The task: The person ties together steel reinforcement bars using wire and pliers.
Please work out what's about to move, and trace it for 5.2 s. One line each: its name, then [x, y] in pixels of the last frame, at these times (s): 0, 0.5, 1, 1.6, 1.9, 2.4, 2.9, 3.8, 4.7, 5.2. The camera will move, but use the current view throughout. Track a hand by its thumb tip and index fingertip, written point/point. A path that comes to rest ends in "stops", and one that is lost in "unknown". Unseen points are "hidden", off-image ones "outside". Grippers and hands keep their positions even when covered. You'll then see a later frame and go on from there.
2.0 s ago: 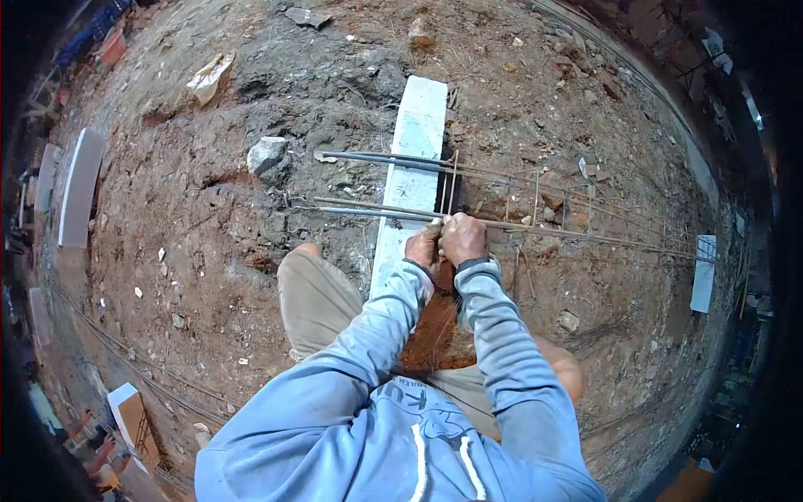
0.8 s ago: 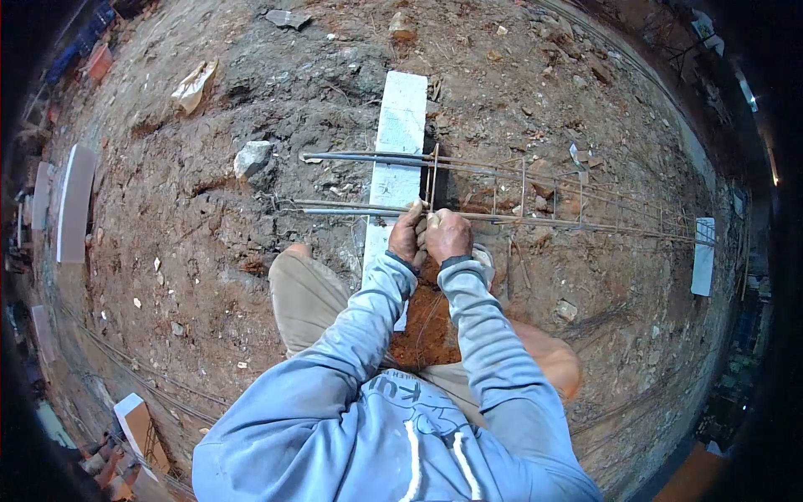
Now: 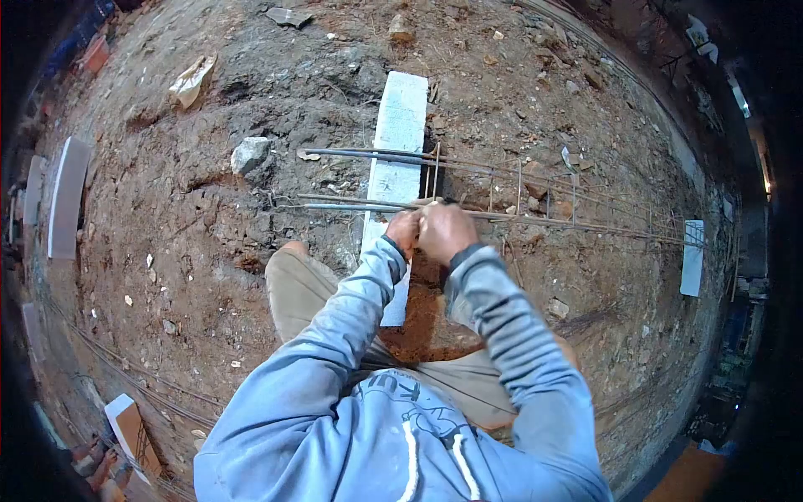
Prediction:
long-handled steel pliers: [512, 260] [512, 260] [512, 260] [477, 261] [455, 259] [449, 252] [451, 263] [455, 264] [438, 274] [434, 239]
thin tie wire bundle: [418, 232] [433, 258] [410, 236] [399, 248] [403, 257] [405, 261] [439, 261] [436, 265] [424, 265] [410, 248]
left hand: [434, 210]/[438, 204] [436, 209]/[443, 222] [438, 218]/[428, 220] [420, 222]/[423, 226] [421, 226]/[429, 229] [423, 227]/[428, 238] [459, 234]/[466, 237] [452, 222]/[468, 230] [455, 236]/[460, 248] [429, 215]/[428, 224]
right hand: [427, 223]/[430, 226] [435, 260]/[426, 270] [502, 270]/[520, 259] [483, 285]/[473, 278] [459, 290]/[460, 265] [444, 282]/[453, 266] [452, 291]/[456, 294] [456, 303]/[455, 306] [423, 303]/[427, 316] [423, 282]/[456, 264]

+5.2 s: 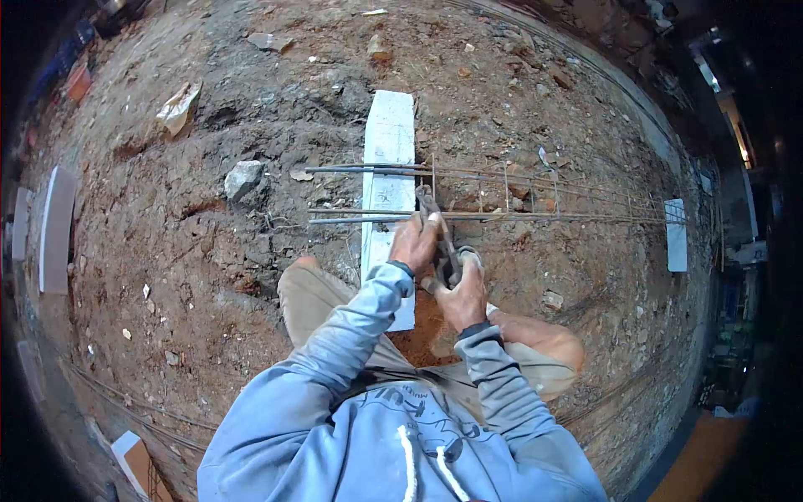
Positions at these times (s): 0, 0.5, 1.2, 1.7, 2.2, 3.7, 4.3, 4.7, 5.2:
long-handled steel pliers: [440, 238] [455, 293] [495, 158] [478, 150] [483, 129] [548, 148] stops
thin tie wire bundle: [418, 250] [411, 270] [406, 239] [422, 232] [418, 164] [433, 147] [432, 167] [434, 162] [434, 157]
left hand: [433, 217]/[432, 226] [438, 263]/[419, 282] [368, 191]/[393, 187] [419, 186]/[424, 191] [429, 146]/[410, 157] [446, 135]/[427, 149] [432, 151]/[422, 150] [442, 148]/[429, 147] [442, 140]/[428, 147]
right hand: [434, 278]/[463, 259] [450, 304]/[436, 298] [472, 177]/[476, 165] [466, 167]/[466, 152] [476, 155]/[474, 146] [476, 140]/[468, 142] [442, 175]/[438, 169] [437, 166]/[436, 169] [434, 157]/[438, 161]

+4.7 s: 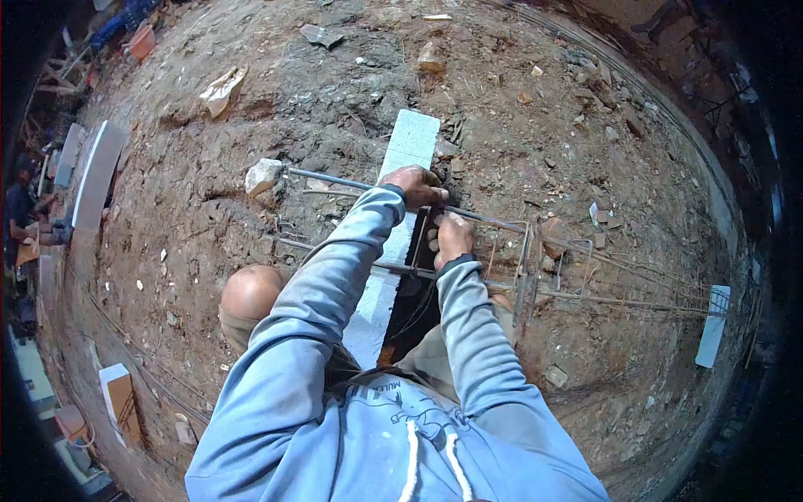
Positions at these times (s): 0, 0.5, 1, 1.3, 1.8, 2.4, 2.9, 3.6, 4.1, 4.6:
long-handled steel pliers: [527, 270] [527, 270] [527, 270] [527, 270] [527, 270] [527, 270] [527, 270] [527, 270] [526, 258] [512, 208]
thin tie wire bundle: [434, 211] [435, 205] [433, 208] [434, 205] [435, 201] [429, 191] [427, 193] [428, 179] [436, 201] [436, 202]
left hand: [445, 197]/[436, 190] [444, 189]/[428, 192] [422, 208]/[418, 209] [423, 210]/[427, 213] [424, 208]/[429, 213] [425, 202]/[432, 203] [428, 203]/[430, 201] stops
right hand: [437, 216]/[434, 219] [438, 204]/[445, 208] [445, 216]/[449, 207] [442, 200]/[449, 191] [444, 194]/[445, 192] [442, 192]/[441, 190] [442, 186]/[441, 180] [423, 159]/[424, 150] [508, 293]/[541, 249] [522, 239]/[524, 234]

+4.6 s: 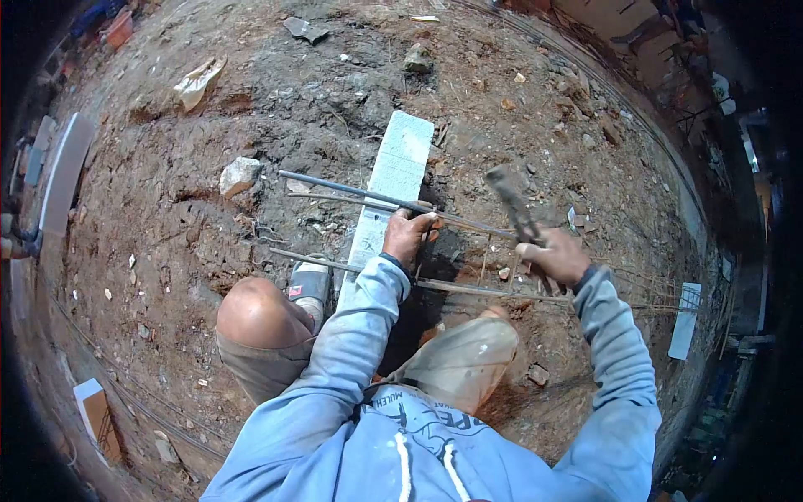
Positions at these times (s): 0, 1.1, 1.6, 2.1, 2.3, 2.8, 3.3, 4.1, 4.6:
long-handled steel pliers: [522, 220] [483, 188] [469, 187] [490, 193] [495, 184] [500, 185] [504, 170] [505, 165] [499, 196]
thin tie wire bundle: [437, 210] [439, 209] [450, 196] [470, 187] [471, 182] [491, 163] [486, 174] [484, 181] [448, 190]
left hand: [432, 214]/[431, 207] [432, 215]/[432, 210] [455, 219]/[446, 185] [482, 209]/[476, 177] [484, 203]/[469, 183] [499, 195]/[492, 165] [497, 184]/[489, 162] [505, 200]/[494, 195] [482, 200]/[454, 172]
right hand: [527, 249]/[527, 244] [501, 168]/[503, 160] [488, 179]/[489, 168] [510, 194]/[513, 185] [519, 168]/[518, 160] [521, 201]/[524, 183] [514, 154]/[519, 147] [520, 160]/[511, 140] [512, 227]/[527, 231]

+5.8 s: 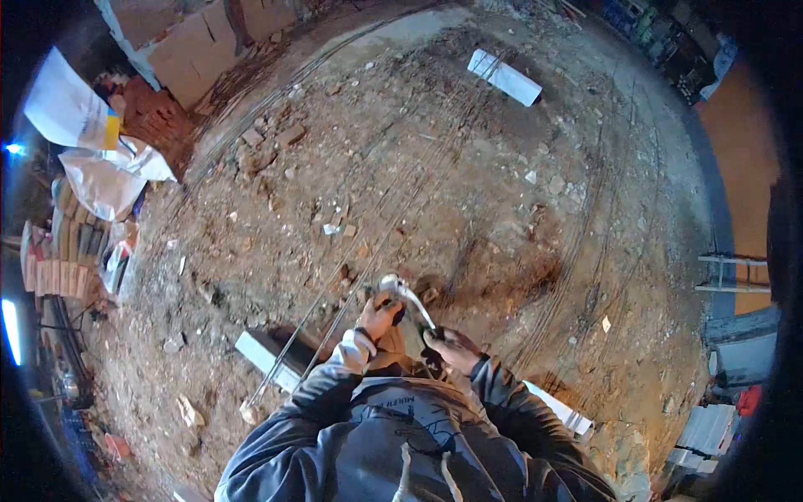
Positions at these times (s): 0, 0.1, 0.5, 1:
long-handled steel pliers: [415, 311] [418, 299] [457, 204] [509, 124]
thin tie wire bundle: [385, 305] [383, 292] [361, 174] [417, 122]
left hand: [398, 303]/[401, 299] [395, 291]/[397, 287] [372, 168]/[374, 172] [419, 118]/[420, 121]
right hand: [426, 333]/[426, 338] [426, 314]/[428, 322] [470, 204]/[461, 208] [504, 125]/[508, 131]

